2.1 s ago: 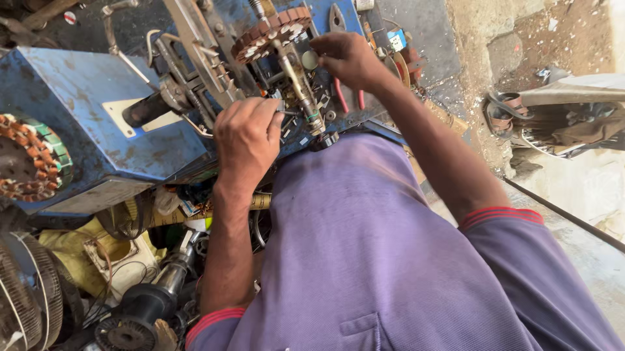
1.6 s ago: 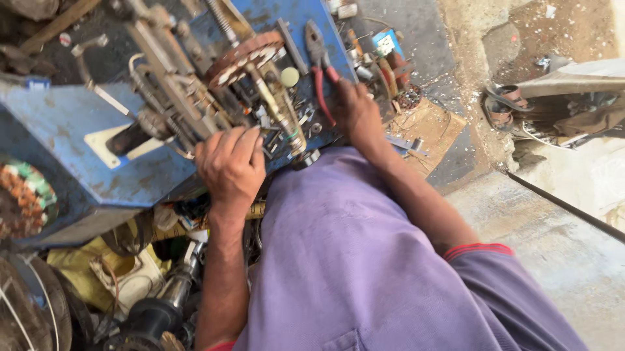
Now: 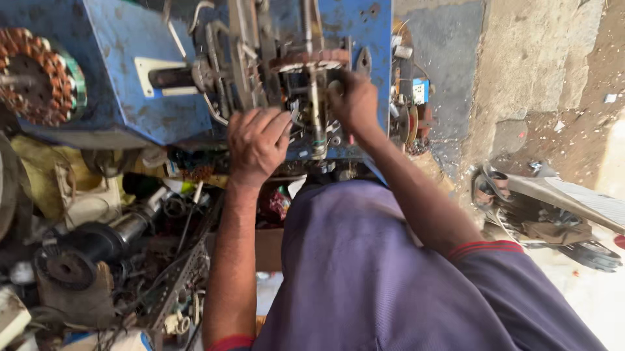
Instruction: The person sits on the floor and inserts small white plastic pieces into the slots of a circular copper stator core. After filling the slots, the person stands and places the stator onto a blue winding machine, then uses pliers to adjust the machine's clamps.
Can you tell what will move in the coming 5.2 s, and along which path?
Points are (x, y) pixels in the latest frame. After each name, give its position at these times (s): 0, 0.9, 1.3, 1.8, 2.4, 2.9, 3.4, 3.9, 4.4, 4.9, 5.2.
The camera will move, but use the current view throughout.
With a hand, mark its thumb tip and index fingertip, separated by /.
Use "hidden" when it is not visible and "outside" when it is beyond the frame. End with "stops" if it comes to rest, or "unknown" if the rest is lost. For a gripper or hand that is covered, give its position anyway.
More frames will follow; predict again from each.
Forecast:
small white plastic piece: hidden hidden hidden hidden (309, 102) (289, 97) (278, 87) (250, 54) (256, 49) (276, 49) (279, 25)
unwound slotted copper-brown stator core: (310, 61) (310, 61) (310, 61) (310, 61) (310, 61) (310, 61) (310, 61) (310, 61) (310, 61) (310, 61) (325, 49)
left hand: (291, 118)/(288, 112) (282, 116)/(270, 93) (285, 64)/(271, 22) (278, 58)/(268, 14) (304, 111)/(301, 103) (288, 102)/(284, 96) (276, 96)/(271, 86) (254, 65)/(248, 44) (251, 50)/(250, 42) (274, 47)/(272, 38) (279, 24)/(281, 18)
right hand: (336, 83)/(332, 74) (343, 82)/(344, 59) (373, 59)/(368, 46) (343, 48)/(334, 27) (319, 108)/(319, 100) (296, 100)/(299, 93) (286, 100)/(292, 89) (300, 95)/(303, 34) (319, 85)/(340, 27) (314, 84)/(318, 58) (351, 66)/(377, 24)

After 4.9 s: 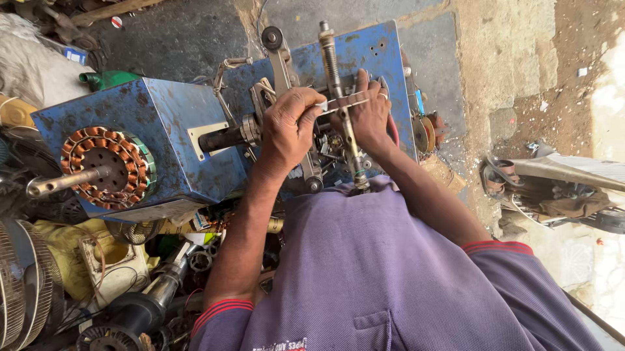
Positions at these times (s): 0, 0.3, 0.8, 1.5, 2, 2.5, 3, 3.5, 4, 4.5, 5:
small white plastic piece: (322, 105) (321, 85) (356, 86) hidden hidden hidden hidden hidden hidden hidden hidden
unwound slotted copper-brown stator core: (350, 100) (356, 97) (360, 95) (363, 96) (362, 95) (356, 99) (370, 94) (366, 92) (370, 94) (360, 99) (357, 94)
left hand: (320, 103)/(319, 97) (320, 84)/(323, 79) (351, 83)/(355, 78) (355, 91)/(366, 84) (358, 88)/(364, 85) (350, 93)/(355, 90) (363, 96)/(369, 65) (351, 103)/(356, 64) (351, 97)/(360, 53) (331, 100)/(342, 64) (345, 100)/(358, 52)
right hand: (335, 122)/(335, 99) (373, 104)/(390, 66) (349, 133)/(388, 71) (353, 134)/(390, 73) (352, 133)/(388, 73) (348, 136)/(385, 76) (349, 133)/(384, 74) (344, 133)/(381, 79) (359, 101)/(383, 62) (356, 123)/(359, 105) (351, 125)/(351, 104)

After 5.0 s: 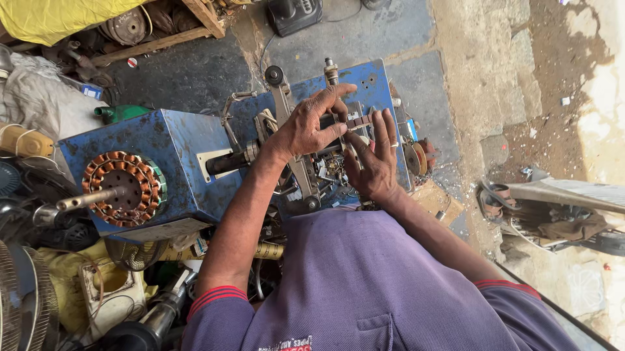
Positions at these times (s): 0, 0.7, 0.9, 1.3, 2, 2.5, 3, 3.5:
unwound slotted copper-brown stator core: (352, 122) (349, 127) (356, 115) (353, 114) (348, 122) (348, 122) (341, 128) (342, 129)
left hand: (342, 127)/(354, 86) (317, 130)/(325, 104) (277, 139)/(275, 122) (285, 152)/(285, 130) (286, 146)/(287, 123) (286, 145)/(287, 123) (289, 143)/(289, 120) (288, 157)/(289, 132)
right hand: (347, 149)/(347, 131) (353, 149)/(354, 133) (388, 121)/(391, 97) (386, 105)/(367, 100) (375, 118)/(353, 110) (367, 120)/(361, 96) (368, 126)/(345, 119) (372, 122)/(351, 112)

